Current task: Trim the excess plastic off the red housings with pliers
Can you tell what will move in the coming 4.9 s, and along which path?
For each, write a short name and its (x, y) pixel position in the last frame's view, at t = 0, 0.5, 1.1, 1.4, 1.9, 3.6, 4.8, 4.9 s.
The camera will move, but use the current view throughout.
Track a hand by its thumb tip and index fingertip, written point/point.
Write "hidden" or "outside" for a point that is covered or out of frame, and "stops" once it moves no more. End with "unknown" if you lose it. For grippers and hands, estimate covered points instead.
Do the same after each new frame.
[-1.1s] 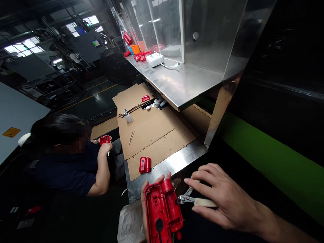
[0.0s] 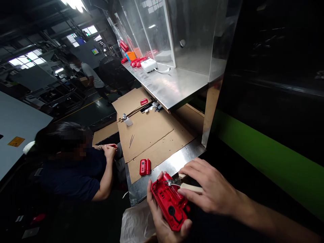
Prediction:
cutting pliers with cream handles: (182, 185) (174, 184) (173, 186) (174, 190) (186, 183) (215, 172) (179, 217) (179, 217)
red plastic housing: hidden (171, 199) (171, 197) (169, 196) (176, 199) (176, 213) (185, 237) (185, 237)
right hand: (180, 190)/(179, 177) (173, 190)/(174, 180) (172, 191)/(173, 182) (172, 195)/(174, 187) (181, 199)/(182, 180) (213, 177)/(211, 172) (179, 227)/(182, 210) (179, 228)/(182, 209)

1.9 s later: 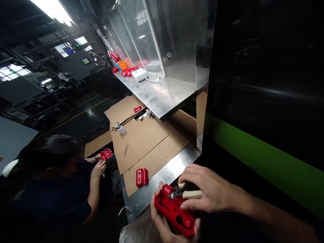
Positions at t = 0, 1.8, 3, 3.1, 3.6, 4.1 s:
cutting pliers with cream handles: (183, 192) (212, 177) (179, 232) (179, 232) (181, 228) (187, 219)
red plastic housing: (175, 211) (176, 228) outside outside outside (179, 227)
left hand: (192, 210)/(152, 194) (156, 226)/(176, 194) (166, 228)/(178, 240) (166, 229)/(178, 240) (166, 219)/(179, 214) (158, 233)/(175, 201)
right hand: (179, 211)/(179, 189) (210, 182)/(208, 176) outside/(182, 223) outside/(181, 222) (180, 237)/(189, 225) outside/(183, 226)

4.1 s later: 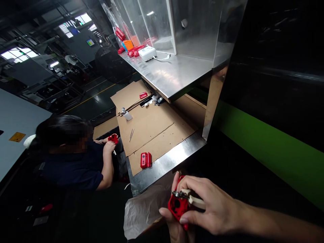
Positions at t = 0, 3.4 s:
cutting pliers with cream handles: (188, 198) (177, 150)
red plastic housing: (179, 204) (147, 134)
red plastic housing: (146, 160) (149, 167)
left hand: (160, 206)/(177, 182) (150, 181)/(152, 160)
right hand: (184, 223)/(184, 203) (178, 152)/(175, 145)

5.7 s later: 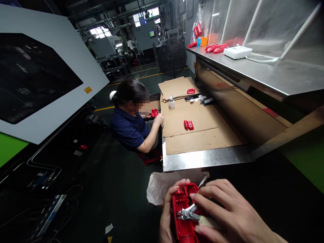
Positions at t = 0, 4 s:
cutting pliers with cream handles: (195, 215) (241, 225)
right hand: (198, 227)/(192, 200) (244, 233)/(236, 223)

